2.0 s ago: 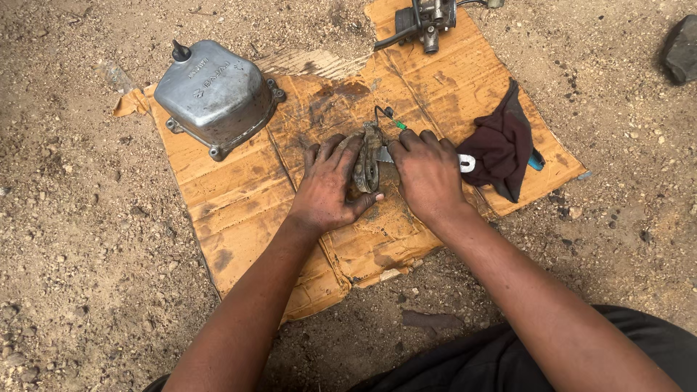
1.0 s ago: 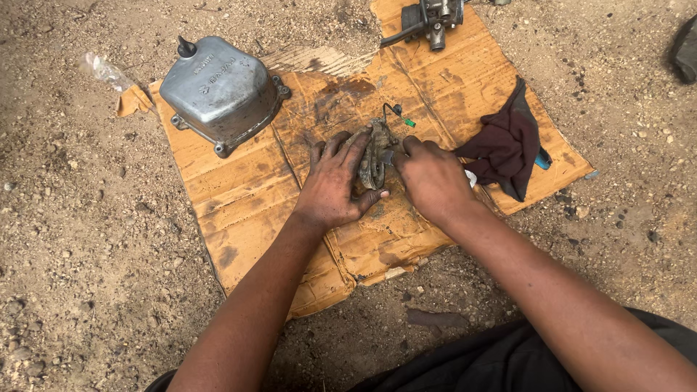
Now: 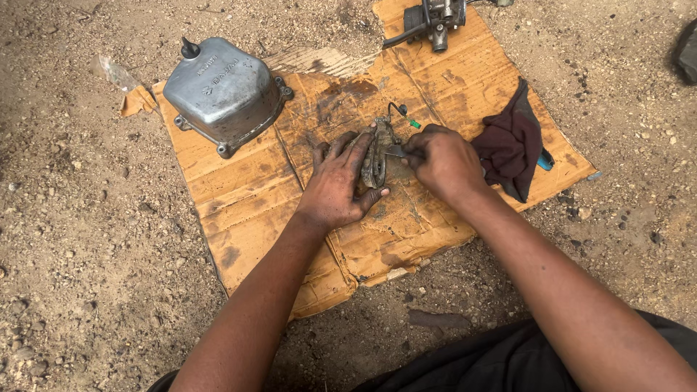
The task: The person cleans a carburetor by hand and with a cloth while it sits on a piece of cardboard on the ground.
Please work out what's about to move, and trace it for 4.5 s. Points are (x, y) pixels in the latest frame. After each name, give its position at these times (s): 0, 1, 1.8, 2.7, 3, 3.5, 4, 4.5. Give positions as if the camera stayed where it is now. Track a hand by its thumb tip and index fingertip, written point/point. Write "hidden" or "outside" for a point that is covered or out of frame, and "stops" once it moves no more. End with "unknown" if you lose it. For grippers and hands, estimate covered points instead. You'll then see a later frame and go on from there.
hacksaw blade: (405, 154) (399, 168) (396, 168) (399, 163) (399, 164) (433, 166) (428, 168) (401, 166)
right hand: (406, 161)/(402, 155) (399, 175)/(394, 166) (391, 181)/(390, 176) (414, 178)/(405, 164) (406, 175)/(404, 163) (414, 176)/(397, 158) (405, 174)/(401, 159) (401, 176)/(394, 160)

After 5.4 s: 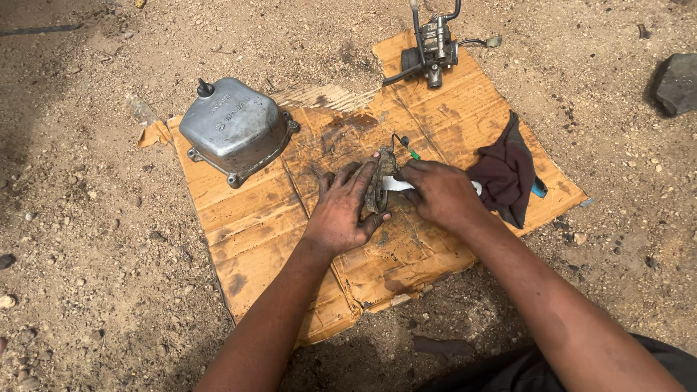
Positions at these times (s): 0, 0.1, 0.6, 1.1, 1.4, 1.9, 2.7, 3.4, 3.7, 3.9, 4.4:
hacksaw blade: (425, 186) (425, 181) (417, 183) (409, 185) (404, 186) hidden hidden hidden (398, 198) (408, 201) (412, 201)
left hand: (386, 221)/(368, 160) (387, 220)/(369, 161) (385, 216)/(374, 159) (384, 217)/(372, 157) (383, 218)/(375, 157) (385, 216)/(376, 159) (385, 216)/(381, 160) (388, 203)/(363, 149) (384, 204)/(360, 153) (383, 205)/(360, 154) (392, 216)/(364, 164)
right hand: (400, 199)/(401, 179) (410, 188)/(405, 172) (419, 193)/(405, 182) (420, 181)/(408, 174) (409, 181)/(408, 174) (409, 186)/(409, 187) (400, 178)/(413, 180) (400, 200)/(396, 190) (400, 205)/(398, 200) (392, 206)/(396, 197) (413, 207)/(420, 207)

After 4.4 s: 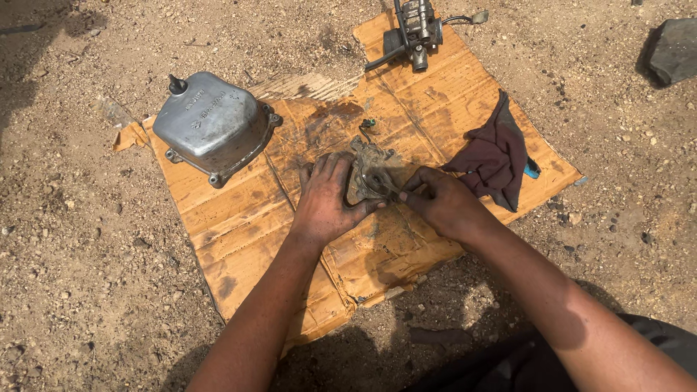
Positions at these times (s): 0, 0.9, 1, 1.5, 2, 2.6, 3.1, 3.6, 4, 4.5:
grimy metal carburetor part with green-tipped wire: (371, 172) (373, 170) (373, 170) (371, 173) (370, 169) (374, 172) (374, 173) (384, 174) (391, 177) (410, 183)
hacksaw blade: (401, 193) (402, 194) (400, 194) (410, 185) (409, 148) (402, 177) (435, 184) (455, 220) stops
left hand: (383, 209)/(350, 156) (384, 206)/(352, 154) (381, 208)/(356, 154) (383, 207)/(352, 157) (385, 205)/(354, 156) (383, 204)/(352, 156) (383, 211)/(357, 159) (370, 207)/(371, 169) (369, 203)/(372, 169) (293, 175)/(260, 125)
right hand: (403, 199)/(410, 197) (400, 203)/(411, 202) (395, 200)/(407, 199) (406, 196)/(413, 194) (399, 153)/(406, 155) (389, 197)/(396, 191) (430, 161)/(437, 162) (427, 100)/(407, 129) (396, 144)/(392, 148) (428, 162)/(426, 159)

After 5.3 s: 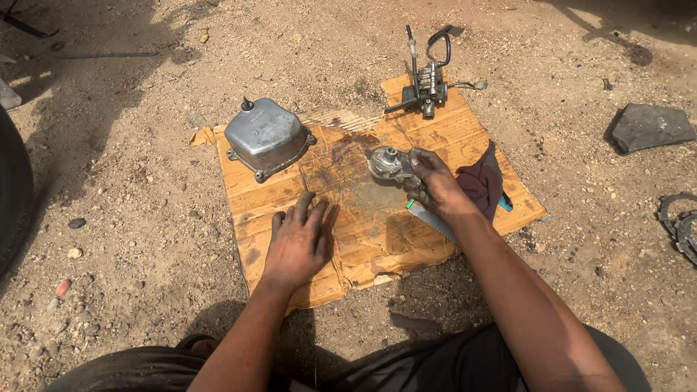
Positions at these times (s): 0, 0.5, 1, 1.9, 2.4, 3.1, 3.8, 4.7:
grimy metal carburetor part with green-tipped wire: (393, 168) (399, 178) (379, 199) (350, 186) (317, 172) (322, 173) (328, 178) (363, 174)
maroon cloth: (481, 183) (481, 183) (481, 183) (402, 189) (431, 218) (431, 218) (431, 218) (372, 183)
left hand: (322, 236)/(322, 199) (335, 221)/(331, 190) (349, 184)/(351, 186) (327, 182)/(349, 179) (298, 168)/(320, 165) (298, 166)/(325, 163) (300, 172)/(324, 164) (341, 171)/(359, 156)
right hand: (413, 166)/(412, 156) (422, 170)/(417, 176) (412, 154)/(398, 185) (479, 124)/(483, 130) (423, 157)/(420, 156) (353, 250)/(358, 212) (419, 186)/(437, 172) (367, 183)/(363, 170)

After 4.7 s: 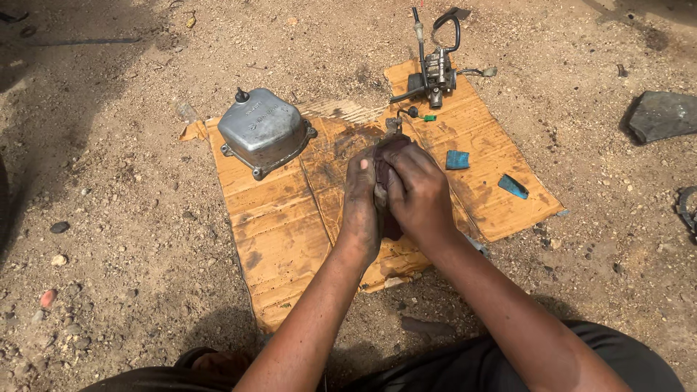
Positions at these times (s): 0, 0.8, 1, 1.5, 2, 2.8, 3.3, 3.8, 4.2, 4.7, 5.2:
grimy metal carburetor part with green-tipped wire: (384, 163) (392, 158) (404, 162) (390, 176) (370, 168) (388, 182) (366, 172) (368, 173) (371, 174) (365, 175) (356, 182)
maroon cloth: (393, 174) (332, 189) (353, 173) (371, 184) (393, 196) (410, 212) (418, 194) (480, 167) (543, 163) (405, 184) (401, 187)
left hand: (362, 160)/(379, 144) (405, 179)/(370, 125) (407, 197)/(392, 135) (420, 197)/(391, 148) (346, 152)/(379, 158) (362, 160)/(384, 191) (337, 151)/(364, 168) (339, 151)/(365, 175) (340, 152)/(365, 173) (345, 161)/(372, 187) (346, 169)/(364, 181)
right hand: (389, 174)/(385, 160) (409, 189)/(397, 173) (429, 163)/(407, 158) (436, 151)/(389, 170) (390, 183)/(405, 183) (415, 163)/(418, 184) (475, 124)/(467, 138) (563, 92)/(573, 103) (463, 130)/(478, 145) (386, 191)/(384, 191) (395, 212)/(381, 199)

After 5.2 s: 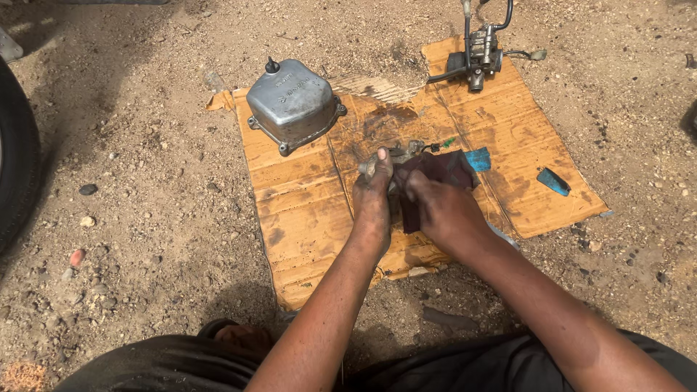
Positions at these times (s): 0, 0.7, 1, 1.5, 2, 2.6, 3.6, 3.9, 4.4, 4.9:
grimy metal carburetor part with green-tipped wire: (388, 169) (396, 162) (392, 153) (401, 152) (391, 157) (394, 154) (377, 153) (380, 154) (389, 154) (398, 157)
hacksaw blade: (503, 236) (503, 236) (503, 236) (503, 236) (503, 236) (503, 236) (503, 236) (464, 212) (450, 178) (446, 168)
maroon cloth: (435, 177) (444, 178) (438, 174) (437, 174) (439, 183) (501, 170) (588, 160) (573, 158) stops
left hand: (380, 155)/(395, 169) (392, 142)/(398, 159) (382, 142)/(390, 145) (393, 147)/(394, 153) (376, 139)/(393, 153) (348, 137)/(385, 146) (337, 132)/(373, 146) (331, 134)/(378, 142) (346, 133)/(384, 142) (357, 138)/(401, 149)
right hand: (426, 203)/(413, 189) (431, 201)/(420, 191) (416, 211)/(410, 186) (420, 197)/(424, 195) (479, 174)/(473, 142) (524, 172)/(549, 145) (515, 170)/(527, 156) (460, 223)/(472, 208) (443, 183)/(450, 179) (435, 181)/(445, 173)

